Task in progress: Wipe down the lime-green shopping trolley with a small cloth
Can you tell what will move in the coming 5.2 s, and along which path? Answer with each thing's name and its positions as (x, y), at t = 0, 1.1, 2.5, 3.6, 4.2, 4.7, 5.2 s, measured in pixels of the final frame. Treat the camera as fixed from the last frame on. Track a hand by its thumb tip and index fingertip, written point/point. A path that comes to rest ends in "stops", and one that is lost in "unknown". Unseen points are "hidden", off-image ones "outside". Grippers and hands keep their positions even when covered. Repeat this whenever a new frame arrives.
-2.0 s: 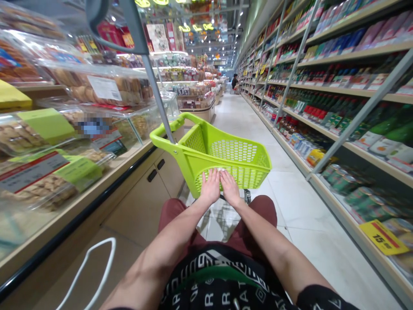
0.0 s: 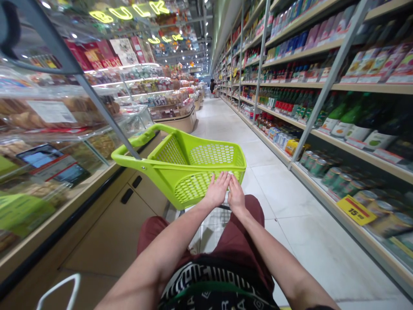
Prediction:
lime-green shopping trolley: (188, 166) (187, 166) (188, 166) (189, 165) (188, 165) (182, 174) (177, 172)
small white cloth: (230, 176) (243, 170) (214, 182) (196, 181) (188, 180) (181, 184) (171, 182)
left hand: (223, 190)/(229, 176) (229, 192)/(231, 179) (205, 193)/(208, 179) (186, 193)/(189, 178) (176, 190)/(177, 174) (164, 186)/(162, 168) (150, 183)/(145, 163)
right hand: (233, 190)/(228, 177) (243, 181)/(242, 169) (219, 192)/(212, 184) (204, 191)/(193, 184) (196, 190)/(185, 182) (186, 190)/(177, 184) (179, 189)/(167, 184)

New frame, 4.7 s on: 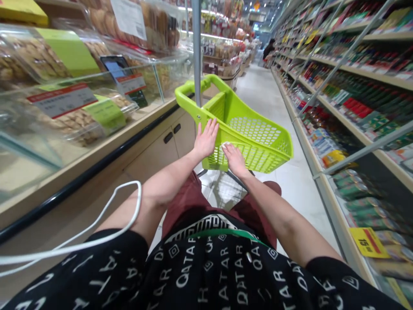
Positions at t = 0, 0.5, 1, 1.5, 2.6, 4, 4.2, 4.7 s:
lime-green shopping trolley: (234, 136) (233, 132) (234, 131) (237, 131) (246, 127) (242, 130) (239, 130) (235, 129)
small white cloth: (226, 146) (218, 140) (231, 125) (216, 117) hidden (252, 114) (261, 117) (262, 117)
left hand: (213, 141)/(218, 123) (204, 132)/(207, 111) (198, 121)/(200, 97) (208, 127)/(208, 105) (227, 121)/(230, 108) (244, 125)/(241, 111) (241, 124)/(236, 105) (250, 124)/(240, 107)
right hand: (228, 153)/(222, 144) (223, 149)/(214, 140) (237, 139)/(230, 125) (219, 125)/(216, 111) unknown

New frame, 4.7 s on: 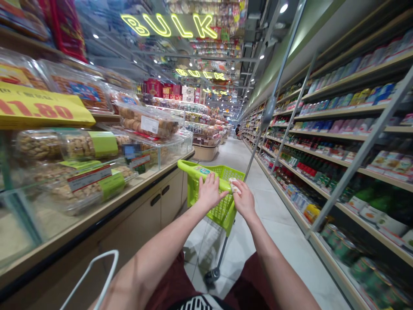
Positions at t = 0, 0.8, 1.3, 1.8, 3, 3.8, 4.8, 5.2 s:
small white cloth: (234, 184) (236, 178) (233, 175) (239, 179) (226, 172) (215, 177) (210, 173) (210, 174)
left hand: (227, 189)/(219, 177) (213, 183)/(212, 172) (215, 188)/(215, 175) (214, 187)/(215, 175) (223, 181)/(224, 170) (210, 180)/(216, 172) (213, 184)/(210, 168) (209, 179)/(212, 171)
right hand: (238, 192)/(231, 182) (237, 186)/(234, 178) (232, 184)/(231, 175) (239, 185)/(239, 176) (228, 173)/(231, 164) (233, 182)/(236, 173) (234, 185)/(235, 176) (231, 186)/(232, 177)

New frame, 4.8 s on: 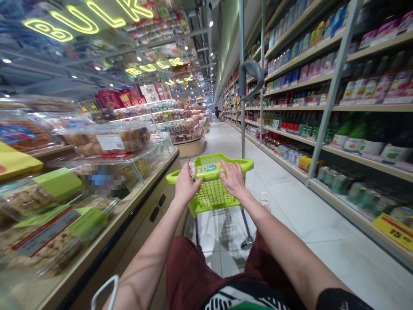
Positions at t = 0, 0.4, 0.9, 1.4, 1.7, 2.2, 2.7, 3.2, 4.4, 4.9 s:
small white cloth: (192, 169) (193, 169) (194, 168) (198, 167) (223, 164) (224, 163) (219, 163) (190, 169) (199, 173) (204, 172)
left hand: (199, 178)/(191, 163) (194, 175)/(194, 166) (194, 173)/(197, 165) (199, 175)/(203, 165) (218, 175)/(223, 165) (221, 174)/(227, 164) (214, 172)/(220, 163) (188, 171)/(189, 167) (196, 177)/(198, 170) (202, 174)/(204, 167)
right hand: (220, 171)/(219, 162) (217, 173)/(216, 163) (223, 169)/(221, 159) (228, 170)/(228, 161) (227, 170)/(226, 161) (229, 170)/(227, 161) (228, 170)/(224, 162) (229, 172)/(227, 164) (221, 175)/(217, 167) (223, 173)/(221, 164)

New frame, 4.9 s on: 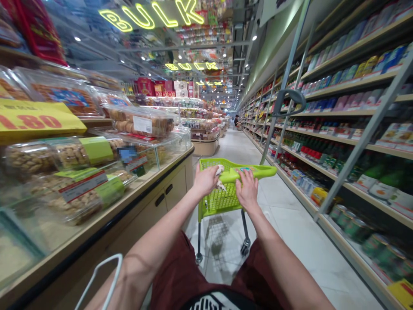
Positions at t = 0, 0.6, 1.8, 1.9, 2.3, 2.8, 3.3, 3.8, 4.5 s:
small white cloth: (220, 174) (233, 177) (234, 182) (246, 182) (244, 184) (233, 182) (224, 182) (214, 182) (222, 184)
left hand: (219, 176)/(221, 170) (231, 181)/(234, 173) (233, 188)/(238, 179) (241, 188)/(246, 179) (240, 189)/(245, 181) (228, 190)/(233, 182) (219, 191)/(224, 181) (212, 190)/(216, 181) (219, 190)/(221, 182)
right hand: (238, 180)/(238, 171) (251, 175)/(252, 168) (260, 182)/(257, 174) (261, 183)/(258, 176) (262, 183)/(259, 174) (243, 187)/(239, 179) (238, 190)/(234, 184) (238, 191)/(234, 185) (241, 185)/(237, 178)

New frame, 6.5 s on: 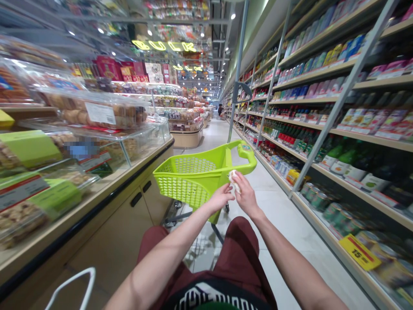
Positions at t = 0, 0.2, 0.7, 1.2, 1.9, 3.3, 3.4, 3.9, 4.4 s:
small white cloth: (234, 181) (245, 163) (232, 166) (224, 173) (223, 170) (218, 179) (222, 169) (221, 177) (226, 170)
left hand: (231, 199)/(233, 184) (220, 198)/(220, 180) (215, 201)/(217, 183) (208, 203)/(209, 184) (214, 200)/(211, 186) (212, 196)/(210, 181) (211, 196)/(209, 180) (209, 201)/(209, 184) (213, 199)/(213, 183)
right hand: (239, 188)/(233, 174) (246, 177)/(239, 166) (234, 180)/(227, 170) (229, 186)/(220, 177) (225, 181)/(220, 169) (223, 188)/(215, 183) (227, 182)/(219, 176) (228, 188)/(220, 182) (232, 180)/(225, 173)

